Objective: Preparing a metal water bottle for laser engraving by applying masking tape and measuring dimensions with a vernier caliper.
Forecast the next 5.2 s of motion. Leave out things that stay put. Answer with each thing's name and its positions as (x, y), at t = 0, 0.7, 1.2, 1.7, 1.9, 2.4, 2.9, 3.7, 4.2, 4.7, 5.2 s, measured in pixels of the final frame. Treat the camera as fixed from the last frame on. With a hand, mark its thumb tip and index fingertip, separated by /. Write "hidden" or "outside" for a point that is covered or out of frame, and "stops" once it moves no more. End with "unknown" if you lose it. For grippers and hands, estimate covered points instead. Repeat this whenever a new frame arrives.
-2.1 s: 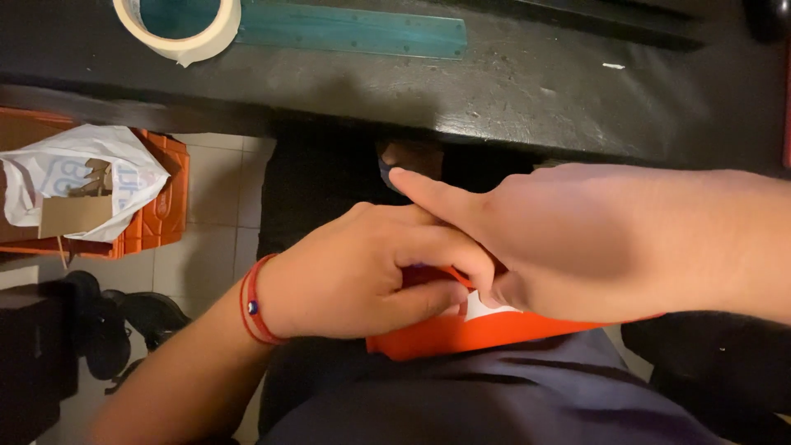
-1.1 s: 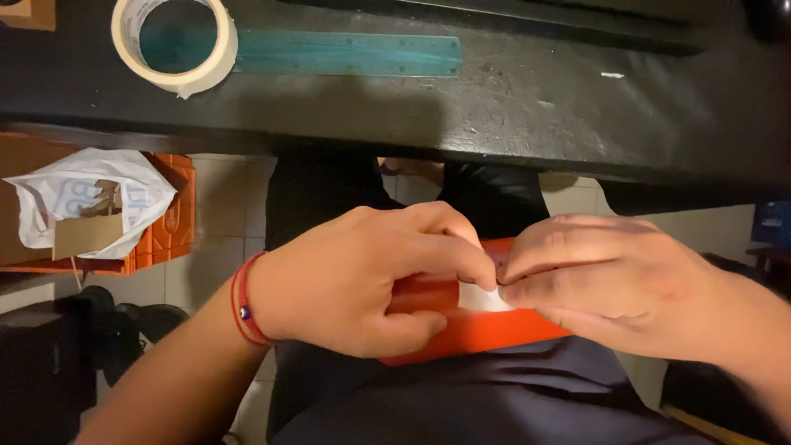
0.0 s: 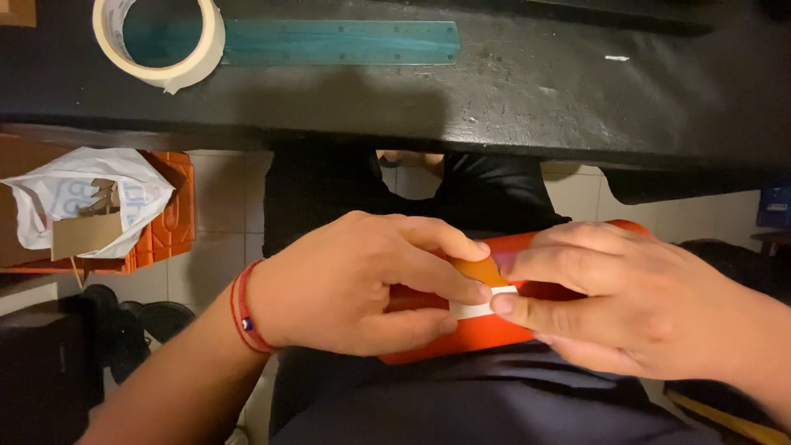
red metal water bottle: (507, 294) (494, 309) (482, 315) (472, 303) (469, 302) (469, 278) (470, 278) (456, 292) (456, 301) (516, 292) (529, 290)
brown rectangular strip: (480, 271) (464, 275) (489, 317) (472, 300) (472, 296) (464, 259) (464, 260) (446, 285) (458, 286) (531, 283) (512, 315)
piece of white masking tape: (482, 303) (476, 309) (485, 355) (486, 353) (479, 349) (524, 284) (519, 288) (480, 335) (481, 323) (484, 302) (491, 297)
piece of white masking tape: hidden hidden hidden (458, 252) (462, 248) (459, 225) (461, 227) (446, 241) (446, 247) (495, 249) (483, 240)
left hand: (450, 310)/(480, 306) (454, 319)/(475, 260) (453, 375)/(505, 267) (470, 334)/(480, 348) (493, 341)/(484, 353) (525, 282)/(491, 284) (522, 294)/(477, 304) (457, 320)/(463, 325) unknown
right hand: (537, 326)/(499, 301) (507, 315)/(483, 271) (558, 382)/(514, 230) (542, 378)/(506, 239) (532, 380)/(510, 243) (528, 347)/(511, 252) (529, 349)/(516, 264) (517, 365)/(497, 243) (519, 373)/(488, 229) (542, 387)/(515, 241) (529, 322)/(465, 260)

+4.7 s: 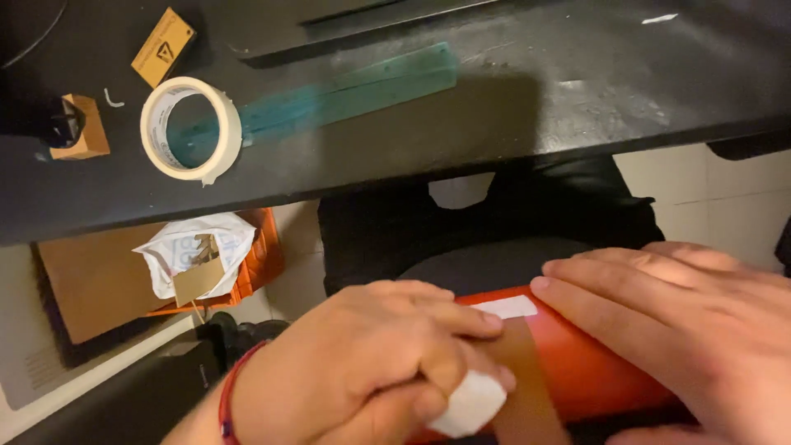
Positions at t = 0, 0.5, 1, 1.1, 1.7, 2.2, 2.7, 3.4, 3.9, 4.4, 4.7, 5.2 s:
red metal water bottle: (531, 358) (542, 362) (493, 371) (496, 363) (525, 345) (528, 358) (613, 247) (695, 53) (698, 47) (696, 46) (707, 37) (740, 14)
brown rectangular strip: (522, 377) (508, 410) (485, 395) (468, 367) (494, 331) (498, 360) (545, 270) (623, 92) (608, 94) (617, 115) (606, 114) (641, 100)
piece of white masking tape: (467, 404) (483, 389) (479, 378) (491, 362) (522, 281) (542, 393) outside (715, 193) (610, 147) (619, 134) (612, 136) (666, 123)
piece of white masking tape: (504, 308) (483, 306) (470, 300) (467, 298) (472, 299) (476, 299) (527, 199) (618, 18) (593, 34) (607, 33) (645, 12) (660, 4)
left hand: (441, 380)/(434, 391) (456, 378)/(453, 385) (414, 390)/(456, 382) (442, 360)/(476, 351) (477, 390)/(493, 374) (485, 342)/(509, 286) (532, 335)/(586, 145) (590, 154)/outside (608, 168)/outside (595, 87)/outside (553, 29)/(581, 51) (559, 12)/(600, 39)
right hand: outside/(541, 280) (552, 391)/(481, 314) (520, 360)/(554, 375) (540, 354)/(558, 371) (557, 255)/(572, 282) (590, 373)/(608, 393) outside (742, 189)/(753, 199) (680, 148)/(676, 159) (686, 136)/(650, 140) (676, 144)/(633, 139) (733, 109)/(708, 135)

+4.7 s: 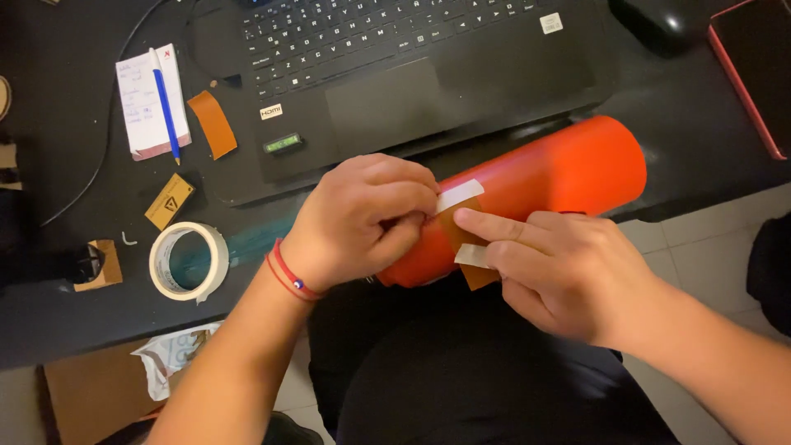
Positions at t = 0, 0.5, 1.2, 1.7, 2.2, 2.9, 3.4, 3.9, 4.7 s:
red metal water bottle: (504, 200) (510, 193) (516, 184) (513, 188) (516, 188) (513, 192) (525, 193) (528, 191) (521, 199)
brown rectangular strip: (468, 241) (475, 240) (474, 235) stops
piece of white masking tape: (475, 256) (492, 253) (492, 254) (495, 254) (495, 252) (502, 247) (496, 252) (496, 252) (493, 192)
piece of white masking tape: (459, 194) (465, 191) hidden hidden hidden hidden (471, 181) (459, 186) (474, 165)
left hand: (410, 206)/(427, 217) (410, 197)/(435, 212) (436, 214)/(482, 179) (441, 181)/(466, 190) (440, 183)/(470, 189) (436, 179)/(458, 183) (428, 182)/(443, 198) (389, 207)/(429, 202) (470, 206)/(482, 197)
right hand: (517, 258)/(486, 258) (525, 245)/(519, 259) (523, 246)/(500, 254) (525, 246)/(507, 255) (526, 242)/(504, 252) (537, 233)/(528, 252) (539, 246)/(532, 261) (526, 244)/(532, 260) (531, 185)/(522, 197)

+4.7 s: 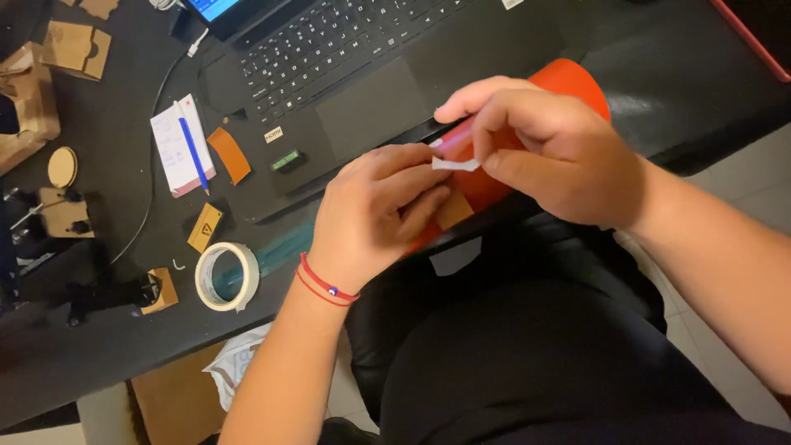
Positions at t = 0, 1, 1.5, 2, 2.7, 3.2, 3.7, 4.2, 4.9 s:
red metal water bottle: (484, 167) (443, 179) (441, 178) (441, 176) (445, 172) (437, 173) stops
brown rectangular strip: (451, 205) (442, 201) (433, 201) (432, 200) (437, 196) (430, 196) (432, 189) (425, 179) (424, 179)
piece of white masking tape: (456, 164) (454, 222) (452, 215) stops
piece of white masking tape: (436, 143) hidden hidden hidden hidden hidden hidden (399, 159) (399, 158)
left hand: (440, 182)/(450, 172) (423, 199)/(423, 217) (398, 204)/(420, 218) (419, 203)/(415, 217) (425, 202)/(419, 208) (411, 202)/(409, 215) (406, 217)/(404, 214) (409, 217)/(414, 219) (415, 213)/(417, 219)
right hand: (491, 152)/(482, 164) (469, 209)/(458, 221) (471, 192)/(453, 214) (466, 197)/(452, 210) (471, 196)/(454, 208) (466, 204)/(455, 209) (464, 211)/(450, 202) (464, 198)/(461, 198) (463, 196)/(457, 203)

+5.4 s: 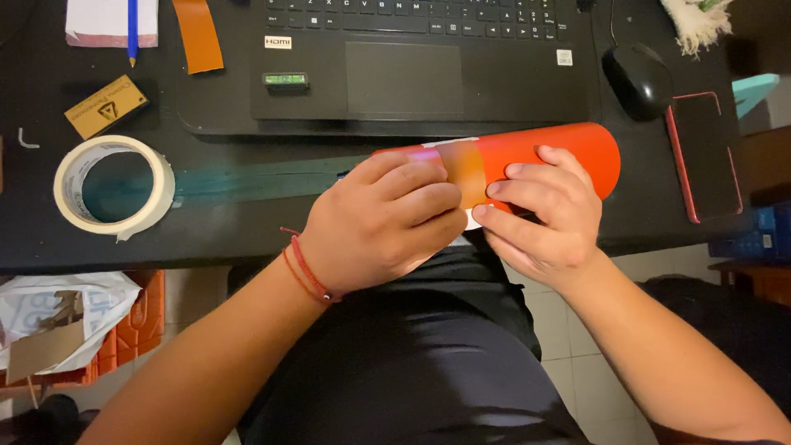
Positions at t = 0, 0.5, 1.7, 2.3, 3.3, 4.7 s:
piece of white masking tape: (451, 141) (450, 140) (468, 140) (467, 140) hidden hidden
left hand: (454, 207)/(446, 220) (455, 208)/(445, 220) (472, 208)/(454, 200) (458, 200)/(460, 186) (464, 208)/(460, 177) (465, 211)/(462, 176)
right hand: (483, 204)/(479, 214) (488, 205)/(481, 214) (495, 215)/(477, 219) (500, 227)/(455, 222) (476, 281)/(490, 217) (462, 290)/(486, 212)

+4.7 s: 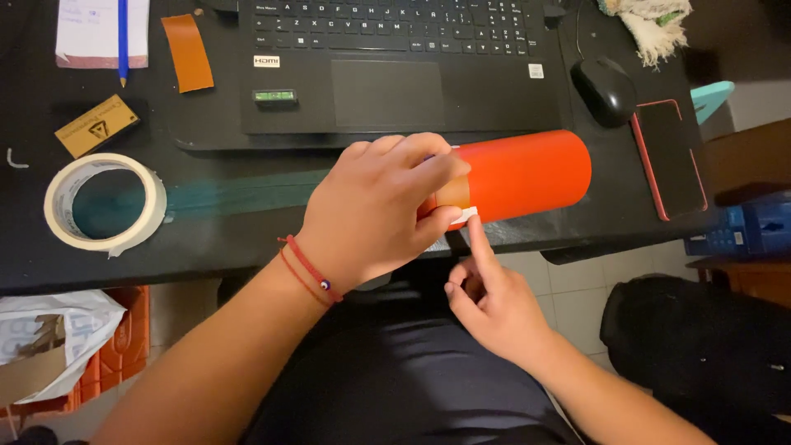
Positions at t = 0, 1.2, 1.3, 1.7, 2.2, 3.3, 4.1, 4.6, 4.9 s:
red metal water bottle: (472, 180) (461, 180) (459, 178) (456, 182) (465, 190) (546, 355) (249, 344) (401, 199) (449, 214)
brown rectangular strip: (454, 189) (450, 192) (449, 190) (451, 186) (454, 189) (502, 392) hidden hidden (442, 229)
piece of white masking tape: (465, 215) (435, 214) (433, 214) (432, 219) (455, 221) hidden hidden hidden (423, 269)
piece of white masking tape: hidden hidden hidden hidden hidden (540, 329) hidden hidden (448, 182)
left hand: (454, 212)/(449, 179) (423, 190)/(448, 191) (423, 191)/(443, 195) (420, 193)/(453, 171) (422, 183)/(450, 139) (564, 370)/(607, 366) unknown
right hand: (454, 291)/(473, 215) (449, 220)/(458, 231) (450, 216)/(459, 230) (425, 229)/(451, 234) (453, 247)/(429, 227) (472, 242)/(492, 192) (410, 320)/(342, 198) (425, 311)/(467, 180) (525, 271)/(521, 185)

